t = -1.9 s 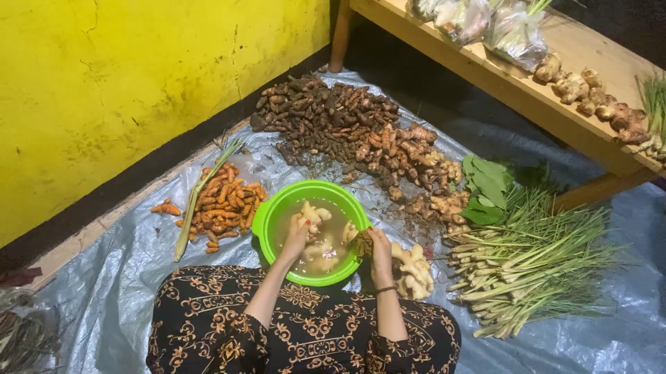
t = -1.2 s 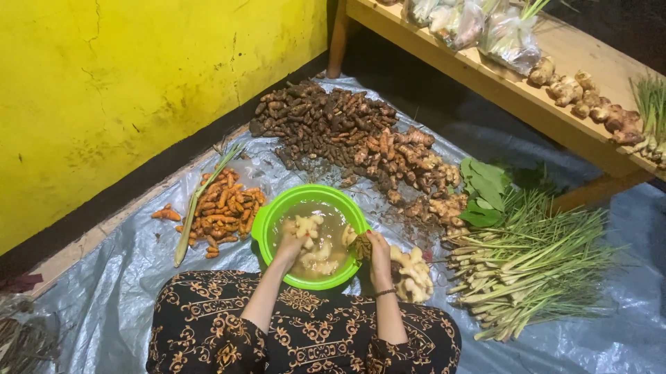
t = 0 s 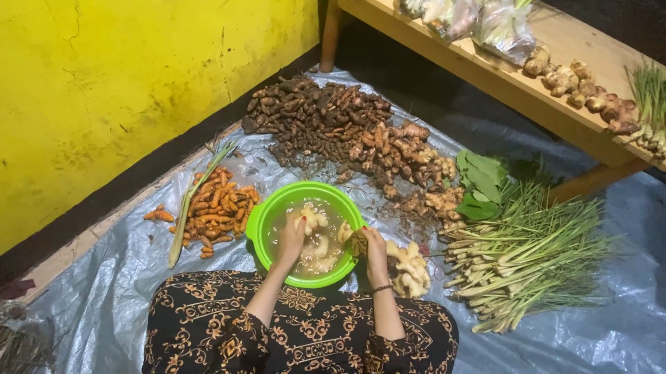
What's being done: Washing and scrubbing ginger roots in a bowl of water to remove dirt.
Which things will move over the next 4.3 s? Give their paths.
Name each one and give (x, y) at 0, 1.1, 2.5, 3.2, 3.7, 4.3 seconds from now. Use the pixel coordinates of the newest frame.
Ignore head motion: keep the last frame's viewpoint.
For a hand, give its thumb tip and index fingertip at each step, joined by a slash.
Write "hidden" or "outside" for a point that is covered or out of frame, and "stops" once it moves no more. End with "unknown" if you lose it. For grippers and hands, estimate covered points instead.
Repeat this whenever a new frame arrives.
large pale knobby ginger root: (310, 218) (304, 214) (309, 247) (314, 238) (312, 246) (313, 245)
brown scrubbing pad: (358, 244) (357, 244) (355, 244) (335, 237) (325, 241) (329, 243)
left hand: (306, 218)/(305, 215) (308, 221)/(304, 212) (312, 253)/(304, 243) (315, 237)/(303, 231) (312, 241)/(316, 240) (322, 250)/(318, 242)
right hand: (363, 227)/(360, 231) (364, 228)/(361, 231) (361, 227)/(359, 232) (345, 225)/(342, 222) (314, 237)/(316, 233) (324, 236)/(321, 243)

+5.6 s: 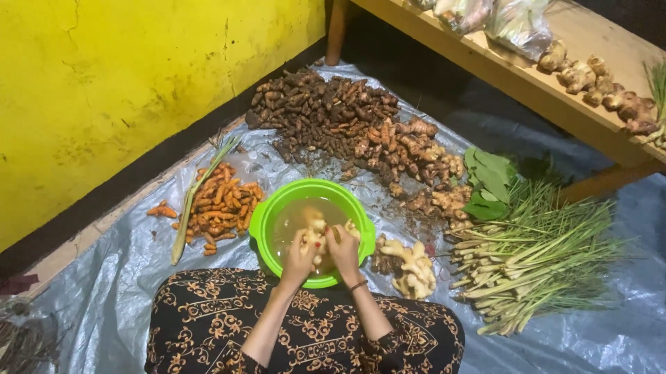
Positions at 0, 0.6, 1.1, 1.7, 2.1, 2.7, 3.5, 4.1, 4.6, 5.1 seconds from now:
brown scrubbing pad: (334, 237) (343, 256) (347, 236) (321, 235) hidden hidden hidden hidden hidden (356, 217)
left hand: (320, 242)/(315, 231) (327, 250)/(322, 236) (303, 235)/(312, 227) (311, 239)/(320, 251) (311, 240)/(320, 244) (309, 238)/(319, 249) (308, 237)/(315, 259) (298, 237)/(310, 239) (304, 238)/(315, 251) (297, 230)/(300, 224)
right hand: (328, 230)/(326, 236) (326, 236)/(331, 245) (363, 223)/(353, 222) (311, 230)/(312, 230) (314, 227)/(312, 237) (313, 219)/(315, 227) (313, 218)/(316, 227) (301, 224)/(306, 231) (304, 215)/(311, 226) (376, 200)/(355, 205)

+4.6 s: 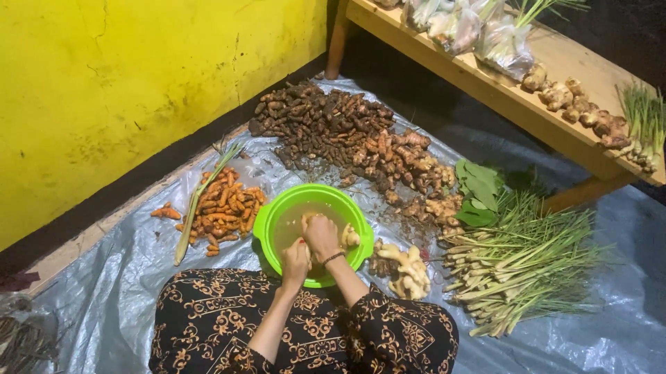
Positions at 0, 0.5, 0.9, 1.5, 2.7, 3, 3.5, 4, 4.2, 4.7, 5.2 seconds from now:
large pale knobby ginger root: (309, 243) (311, 234) (300, 224) (314, 234) (312, 234) (315, 237) (313, 234) (305, 229) (310, 236) (302, 231) (301, 230)
brown scrubbing pad: hidden (352, 223) (320, 229) hidden (337, 239) (331, 232) (336, 214) (329, 222) (326, 225) (319, 234) hidden
left hand: (303, 242)/(313, 255) (297, 234)/(299, 229) (302, 235)/(286, 224) (314, 237)/(304, 229) (307, 234)/(296, 227) (309, 237)/(308, 230) (317, 240)/(321, 247) (300, 236)/(314, 241) (302, 236)/(317, 240) (298, 240)/(309, 242) (298, 242)/(310, 243)
right hand: (302, 220)/(309, 231) (372, 207)/(352, 212) (333, 225)/(330, 221) (331, 222)/(326, 233) (347, 221)/(331, 223) (321, 223)/(322, 228) (341, 207)/(333, 214) (310, 210)/(313, 223) (320, 210)/(318, 227) (311, 230)/(310, 222) (305, 244)/(304, 237)

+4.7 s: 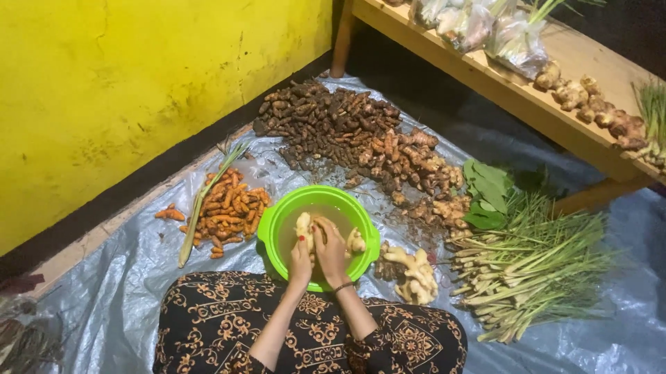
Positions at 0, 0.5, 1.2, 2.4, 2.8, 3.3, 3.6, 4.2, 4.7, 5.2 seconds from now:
brown scrubbing pad: (322, 233) hidden hidden (327, 232) (326, 240) (345, 241) (334, 233) (325, 236) (336, 248) (327, 250)
left hand: (301, 238)/(312, 240) (301, 240)/(313, 242) (301, 240)/(316, 247) (306, 242)/(318, 252) (301, 241)/(313, 242) (306, 244)/(316, 252) (306, 242)/(316, 252) (312, 244)/(319, 253) (301, 246)/(315, 250) (310, 244)/(318, 244)
right hand: (314, 228)/(313, 221) (308, 243)/(307, 236) (321, 234)/(319, 224) (317, 229)/(319, 229) (314, 239)/(316, 240) (361, 230)/(359, 224) (323, 242)/(332, 217) (325, 242)/(320, 229) (332, 252)/(340, 233) (324, 255)/(320, 243)

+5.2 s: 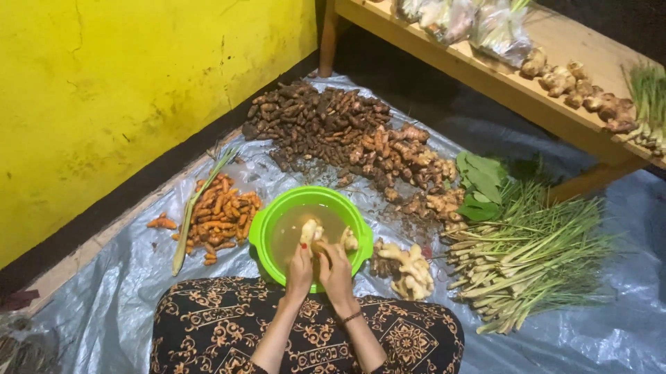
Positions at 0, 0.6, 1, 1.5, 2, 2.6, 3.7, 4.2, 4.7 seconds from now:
large pale knobby ginger root: (311, 234) (318, 240) (320, 234) (314, 240) (315, 234) (308, 230) (300, 228) (314, 232) (355, 229)
brown scrubbing pad: (323, 250) (325, 236) (313, 247) (337, 240) (316, 249) (309, 249) (314, 257) (340, 249) (386, 241)
left hand: (305, 245)/(314, 245) (316, 247)/(320, 254) (305, 246)/(314, 254) (302, 245)/(314, 244) (302, 248)/(310, 254) (293, 242)/(303, 240) (298, 242)/(302, 236) (308, 243)/(309, 239) (326, 251)/(332, 253)
right hand: (319, 255)/(315, 244) (322, 236)/(316, 228) (316, 253)/(307, 244) (331, 240)/(329, 227) (316, 255)/(308, 249) (307, 258)/(299, 249) (315, 250)/(314, 246) (332, 242)/(335, 234) (368, 232)/(375, 228)

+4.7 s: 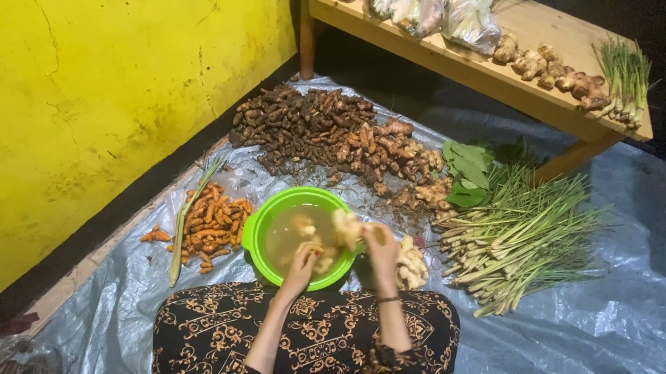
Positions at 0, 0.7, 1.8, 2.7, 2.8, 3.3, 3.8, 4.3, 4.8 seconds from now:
large pale knobby ginger root: (347, 228) (373, 230) (376, 235) stops
brown scrubbing pad: (378, 237) hidden (326, 251) (319, 243) (317, 245) (318, 261) (315, 255) (320, 247) (321, 249)
left hand: (320, 252)/(326, 253) (303, 246)/(308, 244) (310, 247)/(315, 238) (308, 242)/(309, 231) (307, 242)/(313, 232) (321, 244)/(323, 243) (319, 250)/(321, 252) (323, 244)/(330, 248) (325, 251)/(321, 253)
right hand: (359, 230)/(367, 225) (376, 233)/(378, 225) (322, 242)/(328, 223) (315, 244)/(319, 232) (309, 247)/(313, 235) (312, 246)/(307, 232) (314, 244)/(303, 236) (323, 235)/(321, 235) (314, 242)/(313, 238)

